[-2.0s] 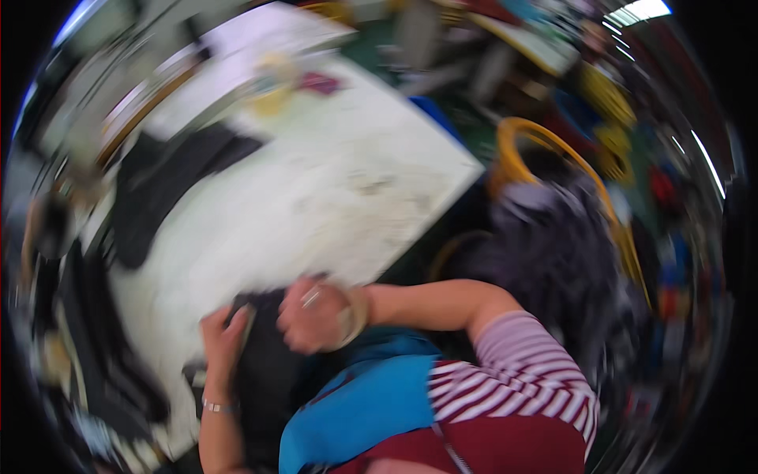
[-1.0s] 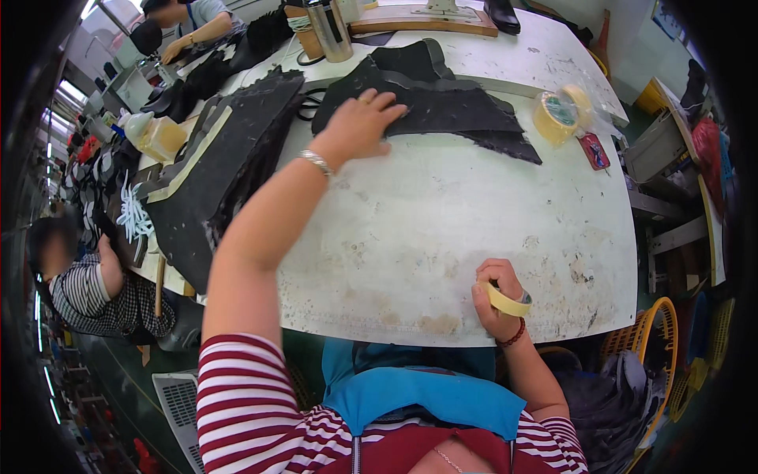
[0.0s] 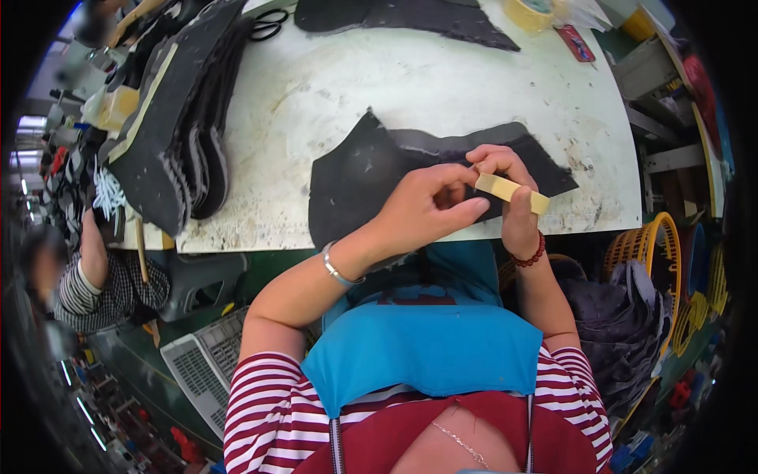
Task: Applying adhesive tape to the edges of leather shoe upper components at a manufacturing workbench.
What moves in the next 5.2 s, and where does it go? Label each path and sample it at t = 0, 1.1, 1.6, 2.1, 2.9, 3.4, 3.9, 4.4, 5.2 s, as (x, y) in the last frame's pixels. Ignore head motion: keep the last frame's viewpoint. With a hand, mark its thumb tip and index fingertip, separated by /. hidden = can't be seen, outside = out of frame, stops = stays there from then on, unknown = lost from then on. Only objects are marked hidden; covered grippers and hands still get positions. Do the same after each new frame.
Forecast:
black boot-shaped leather piece: (412, 166) (416, 201) (417, 200) (418, 202) (420, 202) (425, 200) (429, 200) (425, 196) (435, 197)
thin roll of yellowish tape: (513, 193) (461, 185) (463, 178) (453, 183) (450, 176) (477, 167) (479, 154) (469, 161) (523, 144)
left hand: (476, 209)/(474, 194) (373, 184)/(374, 180) (362, 146)/(359, 150) (369, 147)/(362, 150) (362, 167)/(370, 140) (390, 195)/(393, 161) (394, 196)/(410, 157) (420, 194)/(429, 161) (426, 204)/(438, 162)
right hand: (536, 185)/(487, 170) (408, 174)/(406, 147) (408, 164)/(411, 144) (411, 162)/(406, 144) (409, 164)/(406, 147) (429, 165)/(434, 140) (441, 155)/(432, 137) (433, 154)/(417, 131) (479, 147)/(489, 142)

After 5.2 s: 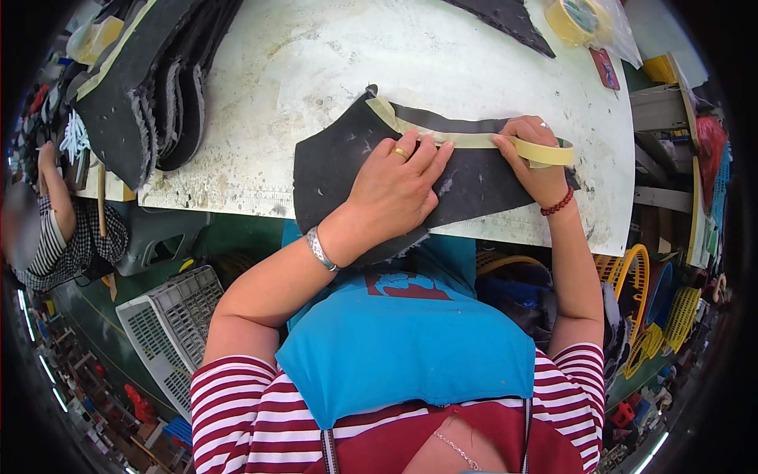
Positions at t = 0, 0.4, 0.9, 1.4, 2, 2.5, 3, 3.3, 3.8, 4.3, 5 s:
black boot-shaped leather piece: (432, 180) (401, 148) (396, 164) (401, 158) (404, 161) (399, 171) (374, 180) (232, 96) (142, 52) stops
black boot-shaped leather piece: (503, 14) (503, 14) (503, 14) (503, 14) (503, 14) (503, 14) (503, 14) (503, 14) outside (442, 96) (443, 178)
thin roll of yellowish tape: (541, 152) (521, 163) (528, 169) (560, 209) (550, 193) (541, 215) (533, 243) (532, 201) (521, 178) (549, 197) (527, 194)
left hand: (426, 188)/(450, 146) (417, 146)/(450, 131) (451, 192)/(472, 162) (450, 195)/(473, 165) (464, 179)/(483, 153) (497, 180)/(480, 163) (460, 136)/(452, 143) outside outside (422, 149)/(437, 109) (454, 163)/(442, 179)
right hand: (495, 141)/(506, 139) (482, 153)/(495, 153) (491, 156)/(505, 119) (524, 186)/(533, 183) (517, 173)/(525, 172) (509, 182)/(515, 180) (487, 190)/(497, 199) (488, 166)/(496, 164) (481, 151)/(486, 146) (514, 162)/(513, 155) (475, 176)/(491, 140)

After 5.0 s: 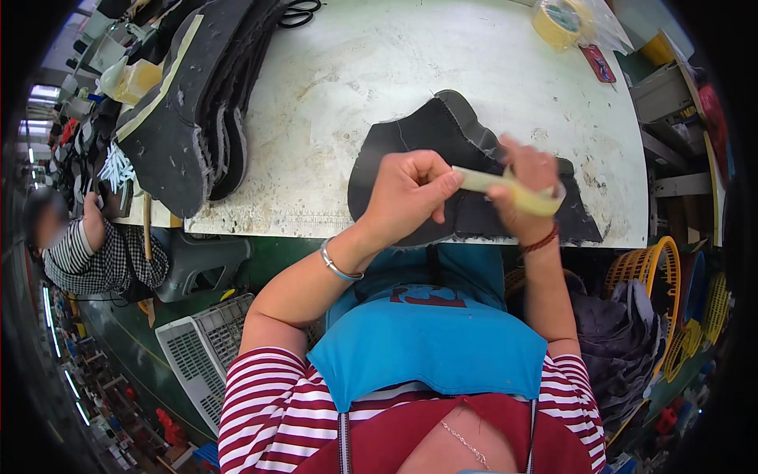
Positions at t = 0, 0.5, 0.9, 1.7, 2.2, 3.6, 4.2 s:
black boot-shaped leather piece: (456, 190) (457, 188) (459, 190) (462, 197) (467, 200) (464, 202) (437, 176)
thin roll of yellowish tape: (533, 194) (510, 179) (497, 171) (521, 158) (527, 169) (551, 156) (552, 175)
left hand: (463, 175)/(455, 191) (444, 118)/(434, 124) (433, 121)/(419, 121) (437, 179)/(446, 148) (438, 186)/(465, 166) (460, 191)/(486, 158) (485, 209)/(503, 181)
right hand: (483, 184)/(496, 152) (474, 153)/(477, 129) (463, 151)/(465, 148) (483, 138)/(485, 120) (488, 159)/(495, 147) (515, 154)/(528, 154) (516, 173)/(517, 146)

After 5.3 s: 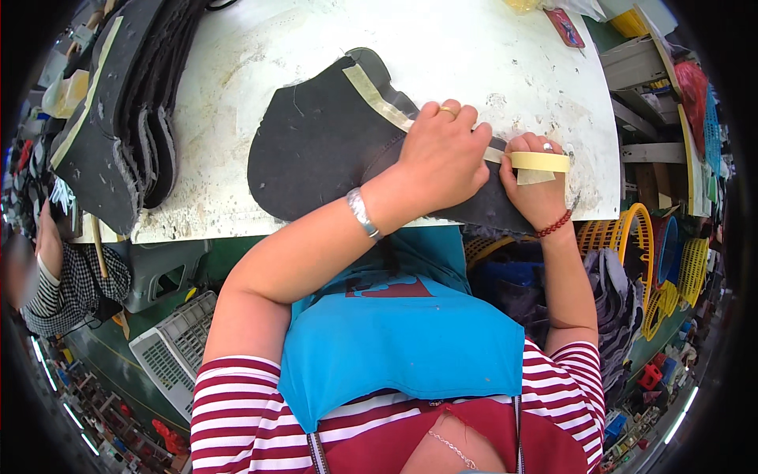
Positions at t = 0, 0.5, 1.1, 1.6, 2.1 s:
black boot-shaped leather piece: (379, 152) (368, 165) (292, 177) (235, 216) (141, 93)
thin roll of yellowish tape: (540, 161) (518, 172) (502, 124) (474, 72) (425, 43)
left hand: (470, 162)/(474, 138) (470, 151)/(456, 147) (366, 107)/(348, 99) (208, 149)/(201, 139) (112, 41)/(109, 44)
right hand: (504, 157)/(509, 152) (477, 157)/(483, 153) (450, 128)/(462, 109) (441, 90)/(434, 78) (311, 47)/(312, 32)

